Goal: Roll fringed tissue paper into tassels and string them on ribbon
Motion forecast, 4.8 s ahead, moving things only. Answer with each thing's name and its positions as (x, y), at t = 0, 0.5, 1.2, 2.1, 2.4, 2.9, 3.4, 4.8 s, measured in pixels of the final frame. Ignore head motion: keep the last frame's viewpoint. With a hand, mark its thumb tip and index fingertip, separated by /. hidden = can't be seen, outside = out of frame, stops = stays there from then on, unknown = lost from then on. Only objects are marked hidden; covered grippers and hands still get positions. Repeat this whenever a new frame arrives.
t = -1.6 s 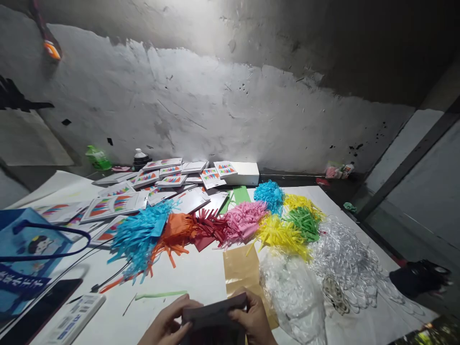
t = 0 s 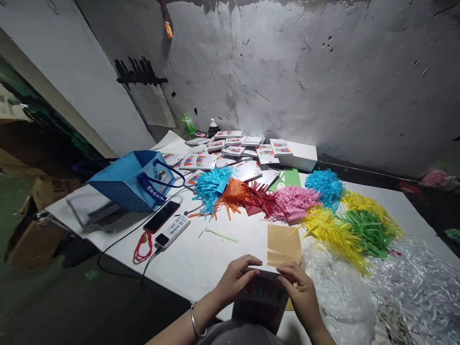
white box with tassel picture: (262, 297) (260, 302) (263, 306) (266, 301) (267, 302) (265, 306) (266, 302) (249, 297)
tan sticker sheet: (284, 249) (284, 249) (284, 249) (284, 249) (284, 249) (284, 249) (284, 249) (280, 267)
left hand: (257, 271)/(261, 266) (261, 282)/(262, 254) (261, 276)/(254, 249) (284, 285)/(290, 287) (283, 287)/(290, 291) (284, 289)/(290, 290) (268, 275)/(273, 271) (271, 249)/(269, 248)
right hand: (278, 276)/(274, 272) (271, 281)/(261, 273) (269, 287)/(259, 282) (289, 284)/(276, 273) (291, 289)/(278, 276) (288, 304)/(277, 281) (288, 285)/(281, 279) (284, 273)/(287, 263)

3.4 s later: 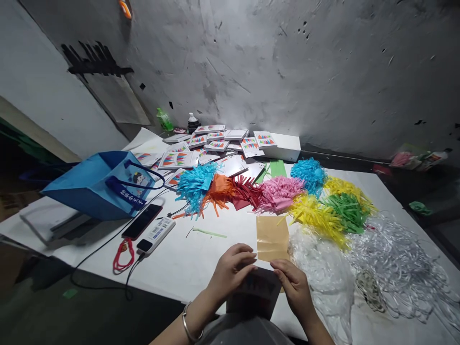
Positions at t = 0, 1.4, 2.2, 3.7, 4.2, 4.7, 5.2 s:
white box with tassel picture: (254, 290) (241, 288) (240, 282) (228, 287) (229, 287) (234, 278) (256, 263)
tan sticker sheet: (273, 241) (269, 256) (270, 256) (265, 256) (265, 258) (263, 249) (265, 237)
left hand: (255, 264)/(260, 260) (260, 240)/(259, 239) (269, 243)/(268, 244) (265, 244)/(262, 251) (264, 245)/(263, 251) (261, 225)/(256, 227) (251, 219)/(253, 225)
right hand: (275, 271)/(268, 266) (274, 261)/(276, 250) (275, 255)/(276, 247) (277, 246)/(275, 251) (277, 247)/(274, 252) (285, 244)/(283, 246) (272, 244)/(272, 243)

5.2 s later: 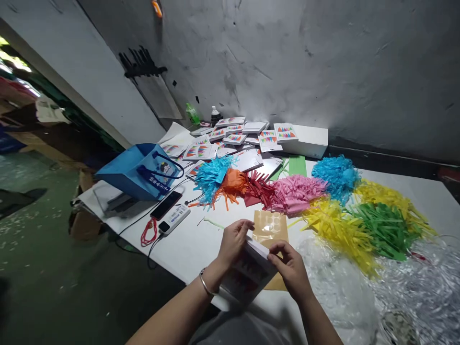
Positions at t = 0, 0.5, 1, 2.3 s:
white box with tassel picture: (248, 272) (235, 291) (226, 293) (238, 285)
left hand: (250, 222)/(254, 228) (241, 271)/(245, 268) (236, 266)/(245, 255) (236, 263)/(236, 234)
right hand: (269, 255)/(271, 254) (263, 273)/(267, 273) (250, 274)/(249, 276) (255, 284)/(264, 265)

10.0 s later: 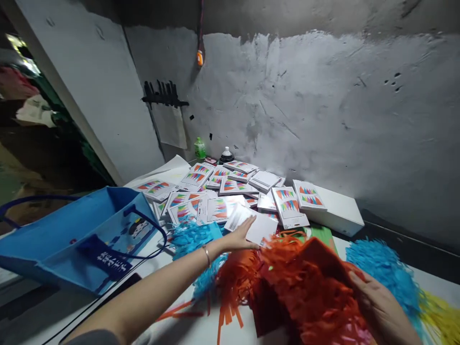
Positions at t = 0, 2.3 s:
orange fringed tissue stack: (309, 287) (285, 321)
left hand: (256, 252)/(256, 217) (201, 253)/(210, 250)
right hand: (346, 273)/(335, 260) outside/(339, 341)

